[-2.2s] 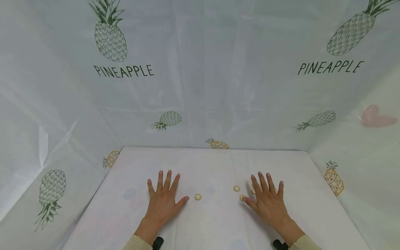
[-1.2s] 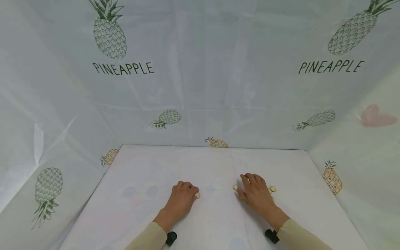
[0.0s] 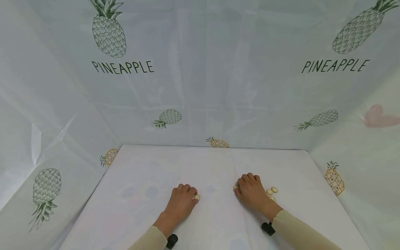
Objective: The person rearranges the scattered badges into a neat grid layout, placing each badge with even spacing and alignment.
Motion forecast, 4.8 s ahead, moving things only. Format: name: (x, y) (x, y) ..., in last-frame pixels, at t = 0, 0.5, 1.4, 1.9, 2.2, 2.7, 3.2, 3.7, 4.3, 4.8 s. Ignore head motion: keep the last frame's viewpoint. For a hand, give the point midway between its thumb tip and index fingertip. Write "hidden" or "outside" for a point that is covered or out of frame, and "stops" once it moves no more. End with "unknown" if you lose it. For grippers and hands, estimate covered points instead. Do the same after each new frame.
small round gold badge: (236, 187) (235, 187) (234, 187) (230, 177) stops
right hand: (240, 190) (239, 190) (238, 190) (234, 179) (235, 177) (235, 177) (235, 177) (239, 177) (248, 196) (246, 202)

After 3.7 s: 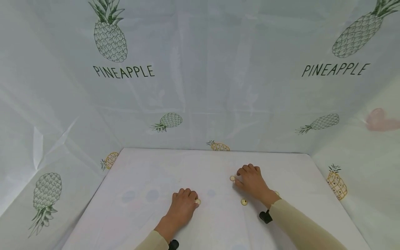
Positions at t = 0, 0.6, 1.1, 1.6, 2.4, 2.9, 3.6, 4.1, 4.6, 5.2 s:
small round gold badge: (244, 202) (244, 202) (243, 200) (241, 201) (241, 202) (241, 202) (240, 201) (240, 185) (232, 177) (219, 177)
right hand: (240, 180) (249, 199) (247, 206) (246, 205) (244, 206) (244, 206) (244, 204) (243, 187) (236, 179) (223, 180)

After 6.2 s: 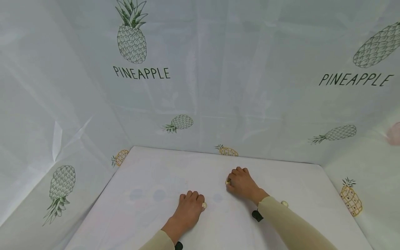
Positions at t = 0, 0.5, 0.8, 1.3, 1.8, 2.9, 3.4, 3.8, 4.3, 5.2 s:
small round gold badge: (264, 203) (264, 203) (264, 203) (264, 203) (264, 203) (262, 205) (262, 205) (261, 204) (257, 198) (239, 183)
right hand: (231, 186) (235, 185) (243, 188) (266, 192) (269, 205) (265, 207) (265, 208) (265, 209) (262, 201) (243, 185)

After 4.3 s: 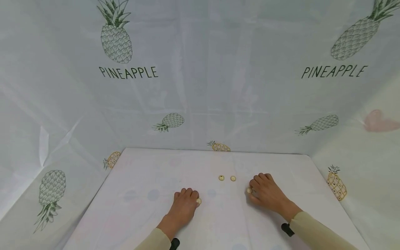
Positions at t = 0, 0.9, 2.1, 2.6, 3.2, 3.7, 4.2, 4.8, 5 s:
small round gold badge: (249, 190) (231, 177) (208, 176) stops
right hand: (254, 193) (235, 179) (211, 180) (211, 181) (219, 179) (249, 178) (264, 188) (261, 193) (259, 193)

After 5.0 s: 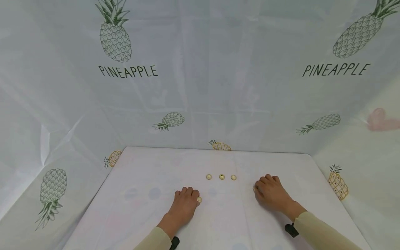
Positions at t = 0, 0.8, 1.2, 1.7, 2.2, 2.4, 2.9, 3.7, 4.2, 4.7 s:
small round gold badge: (255, 187) (256, 190) (255, 190) (254, 190) (251, 186) (249, 186) (242, 187) (235, 187) stops
right hand: (259, 192) (261, 192) (260, 193) (258, 194) (256, 188) (254, 188) (247, 189) (239, 190) stops

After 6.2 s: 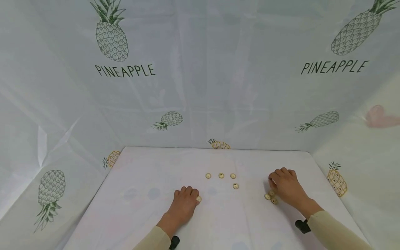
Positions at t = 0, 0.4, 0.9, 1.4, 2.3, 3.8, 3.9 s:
small round gold badge: (267, 197) (267, 197) (267, 196) (262, 196) (261, 196) (234, 186) (232, 186)
right hand: (275, 185) (276, 194) (271, 200) (266, 200) (265, 200) (238, 189) (236, 188)

